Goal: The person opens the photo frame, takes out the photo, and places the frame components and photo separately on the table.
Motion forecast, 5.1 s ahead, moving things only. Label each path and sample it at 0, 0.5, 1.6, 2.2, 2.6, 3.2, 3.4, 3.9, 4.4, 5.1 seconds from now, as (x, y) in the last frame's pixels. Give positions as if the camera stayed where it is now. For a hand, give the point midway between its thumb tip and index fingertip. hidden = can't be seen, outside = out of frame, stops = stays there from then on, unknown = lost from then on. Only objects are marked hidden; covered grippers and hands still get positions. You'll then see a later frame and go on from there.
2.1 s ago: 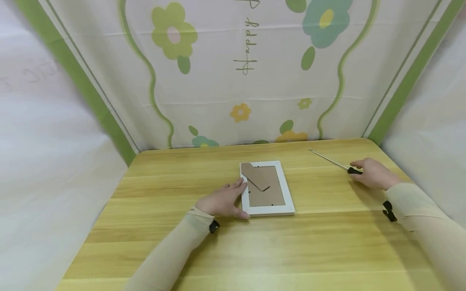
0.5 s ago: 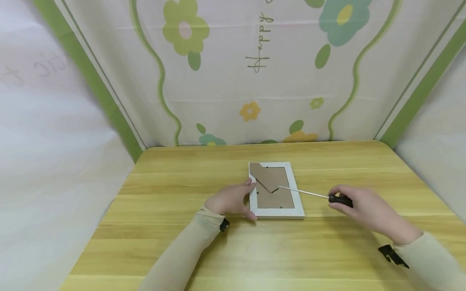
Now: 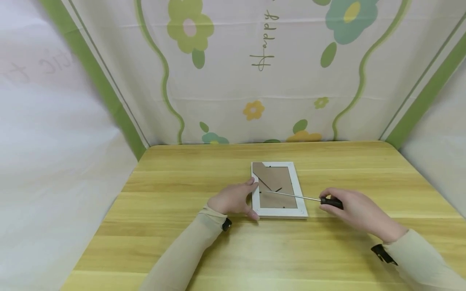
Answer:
black-handled screwdriver: (317, 200) (314, 198) (308, 191) (301, 181) (296, 178) (282, 175) (288, 175) (317, 178) (317, 193) (309, 194)
right hand: (322, 205) (320, 203) (313, 194) (309, 185) (307, 185) (299, 169) (299, 181) (321, 184) (323, 197) (314, 198)

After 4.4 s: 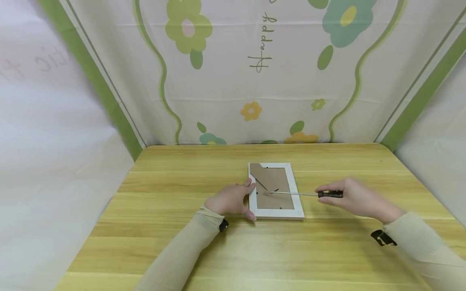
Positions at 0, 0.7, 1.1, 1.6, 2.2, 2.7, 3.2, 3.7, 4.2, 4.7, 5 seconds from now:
black-handled screwdriver: (314, 194) (305, 195) (300, 184) (292, 176) (277, 173) (267, 172) (261, 174) (258, 175) (276, 165) (301, 163) (303, 173)
right hand: (319, 198) (311, 199) (306, 189) (303, 182) (288, 176) (272, 169) (263, 167) (259, 169) (286, 166) (310, 168) (310, 176)

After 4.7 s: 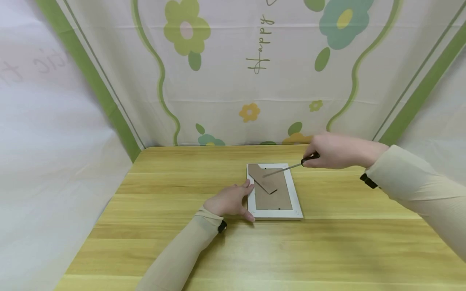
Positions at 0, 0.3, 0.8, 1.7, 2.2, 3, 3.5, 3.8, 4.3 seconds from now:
black-handled screwdriver: (299, 164) (301, 173) (296, 181) (275, 172) (263, 170) (255, 170) (257, 170) (262, 170) (282, 148)
right hand: (307, 169) (308, 177) (303, 184) (283, 172) (268, 163) (256, 161) (258, 163) (265, 166) (294, 146)

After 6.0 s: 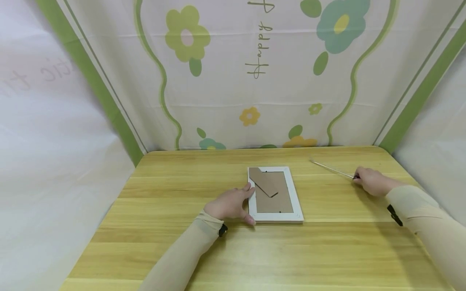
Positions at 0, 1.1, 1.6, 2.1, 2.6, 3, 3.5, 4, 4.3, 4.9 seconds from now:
white photo frame: (275, 195) (275, 195) (275, 195) (275, 195) (273, 195) (269, 199) (268, 203) (269, 197) (274, 200) (278, 198)
right hand: (358, 180) (352, 174) (314, 168) (291, 166) (289, 168) (294, 181) (296, 195) (305, 207) (309, 219) (314, 221)

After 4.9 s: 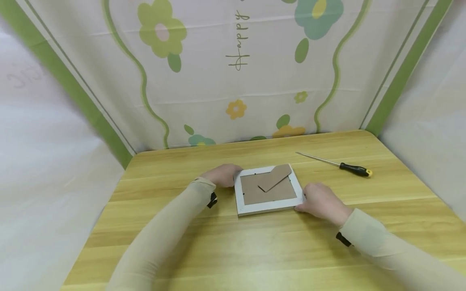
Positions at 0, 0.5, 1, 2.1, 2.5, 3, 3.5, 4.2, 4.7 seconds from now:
black-handled screwdriver: (337, 165) (337, 165) (337, 165) (337, 164) (337, 165) (337, 165) (348, 159) (313, 186) (299, 198)
left hand: (238, 178) (235, 180) (235, 197) (241, 200) stops
right hand: (302, 209) (302, 207) (331, 183) (348, 165) (346, 166) (345, 168) (352, 161) (318, 192) (303, 204)

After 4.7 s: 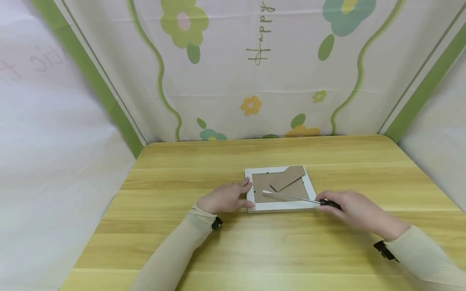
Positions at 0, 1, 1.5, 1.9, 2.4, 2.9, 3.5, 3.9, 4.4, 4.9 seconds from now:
black-handled screwdriver: (315, 201) (304, 197) (300, 189) (298, 188) (298, 186) (295, 182) (298, 184) (299, 189) (296, 183) (285, 175)
right hand: (319, 208) (307, 203) (304, 197) (305, 196) (307, 193) (306, 187) (305, 192) (307, 199) (307, 191) (296, 183)

